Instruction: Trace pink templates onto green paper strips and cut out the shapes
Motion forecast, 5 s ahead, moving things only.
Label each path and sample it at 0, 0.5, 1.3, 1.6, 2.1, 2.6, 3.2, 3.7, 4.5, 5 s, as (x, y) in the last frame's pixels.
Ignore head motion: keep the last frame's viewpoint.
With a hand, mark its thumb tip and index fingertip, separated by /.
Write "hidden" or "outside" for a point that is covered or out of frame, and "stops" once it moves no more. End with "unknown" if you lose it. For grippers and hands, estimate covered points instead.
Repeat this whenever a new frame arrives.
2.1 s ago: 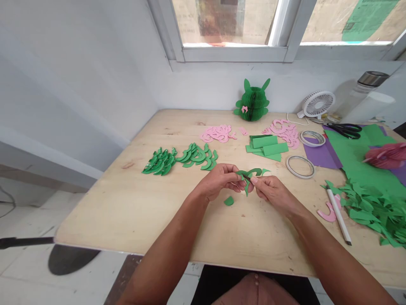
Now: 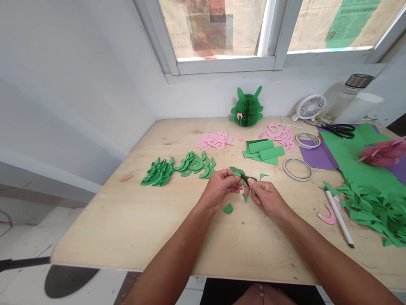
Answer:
thread snips with blue handle: (249, 185) (249, 185) (248, 185) (248, 185) (247, 183) (247, 183) (247, 182) (259, 182) (260, 182) (265, 177)
curvy green paper cutout: (241, 174) (240, 174) (240, 174) (240, 174) (240, 174) (240, 173) (239, 186) (244, 192) (248, 195) (252, 189)
left hand: (244, 179)/(234, 180) (243, 179)/(234, 180) (244, 180)/(235, 181) (243, 179)/(234, 181) (243, 178)/(234, 181) (237, 178)/(231, 177) (239, 174)/(237, 176) (243, 174)/(239, 177) (245, 176)/(241, 181) (252, 183)/(248, 188)
right hand: (247, 177)/(246, 195) (247, 178)/(246, 195) (247, 178)/(246, 195) (247, 178)/(246, 196) (247, 178)/(246, 196) (247, 178)/(247, 196) (246, 179)/(247, 197) (244, 184)/(248, 188) (245, 185)/(251, 191) (251, 180)/(254, 184)

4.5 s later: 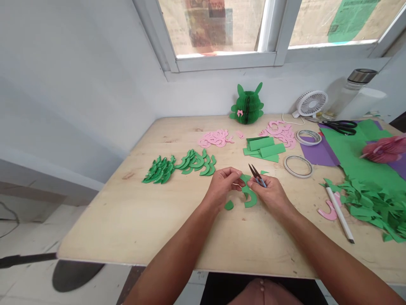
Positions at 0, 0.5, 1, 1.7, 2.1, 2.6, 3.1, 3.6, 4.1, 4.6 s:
thread snips with blue handle: (260, 179) (266, 174) (264, 173) (260, 177) (264, 175) (267, 172) (265, 174) stops
curvy green paper cutout: (249, 191) (252, 186) (250, 181) (245, 175) (246, 179) (243, 176) (203, 168) (205, 167) (210, 166) (213, 167)
left hand: (245, 173)/(241, 178) (252, 180)/(248, 185) (249, 179)/(245, 182) (246, 173)/(241, 176) (248, 179)/(244, 178) (239, 171)/(234, 175) (199, 167)/(197, 171) (202, 167)/(198, 169) (206, 162)/(212, 160) (207, 171)/(212, 169)
right hand: (245, 182)/(251, 188) (251, 177)/(255, 181) (252, 175)/(256, 183) (247, 181)/(252, 184) (251, 179)/(255, 182) (255, 175)/(256, 178) stops

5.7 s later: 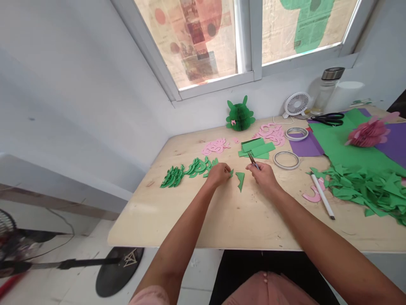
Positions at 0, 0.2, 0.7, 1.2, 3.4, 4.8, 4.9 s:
thread snips with blue handle: (254, 163) (255, 164) (258, 162) (264, 159) outside (343, 219) (342, 219)
left hand: (228, 176)/(231, 173) (227, 177)/(231, 176) (234, 178)/(238, 175) (235, 178)/(237, 178) (335, 176)/(336, 179) (303, 198)/(305, 194) (299, 195)/(301, 191)
right hand: (248, 166)/(246, 169) (248, 167)/(246, 169) (250, 165)/(248, 167) (254, 161)/(253, 164) (388, 157)/(379, 162) (321, 205)/(314, 198) (320, 205)/(314, 199)

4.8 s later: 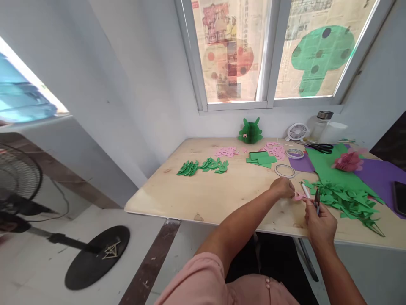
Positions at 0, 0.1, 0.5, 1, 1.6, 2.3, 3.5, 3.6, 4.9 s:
thread snips with blue handle: (317, 204) (316, 203) (311, 202) (306, 202) (299, 185) (309, 187) (318, 191) stops
pink 3-shaped paper template: (300, 197) (297, 197) (286, 194) (264, 191) (263, 188) stops
rectangular green paper strip: (267, 160) (267, 160) (267, 160) (267, 160) (267, 160) (267, 159) (263, 173) (261, 174) (253, 188)
left hand: (293, 198)/(295, 196) (290, 196)/(292, 194) (283, 193)/(282, 193) (255, 193)/(257, 191) (250, 174)/(253, 173) (259, 164)/(258, 160) (262, 175)/(261, 177) (260, 176)/(259, 178) (251, 187)/(248, 188)
right hand: (305, 199)/(301, 198) (304, 199)/(301, 199) (304, 200)/(299, 202) (299, 202)/(297, 197) (298, 189)/(297, 184) (311, 187)/(312, 186) (263, 171)/(263, 179) (262, 172)/(263, 180) (262, 194)/(262, 191)

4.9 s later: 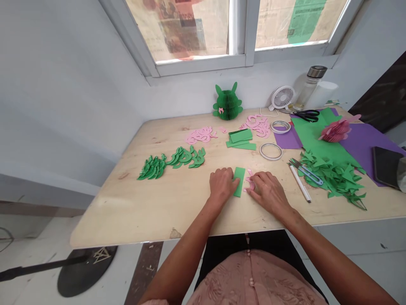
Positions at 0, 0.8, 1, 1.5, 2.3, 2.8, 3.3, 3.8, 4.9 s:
pink 3-shaped paper template: (250, 182) (250, 182) (250, 182) (250, 182) (255, 187) (254, 188) (232, 175) (226, 166) (224, 163)
rectangular green paper strip: (239, 181) (238, 182) (239, 183) (240, 185) (239, 187) (238, 186) (232, 170) (226, 171) (228, 167)
left hand: (236, 179)/(233, 180) (236, 175)/(239, 169) (235, 174)/(238, 169) (237, 176)/(241, 166) (237, 179)/(239, 167) (237, 177)/(238, 166) (236, 160)/(233, 156) (230, 156)/(230, 155) (227, 156)/(227, 154)
right hand: (250, 188)/(249, 183) (251, 188)/(253, 192) (251, 189)/(254, 192) (253, 189)/(255, 193) (257, 173)/(259, 174) (255, 172)/(259, 176) (234, 160)/(239, 163) (231, 154)/(233, 158) (229, 155)/(233, 156)

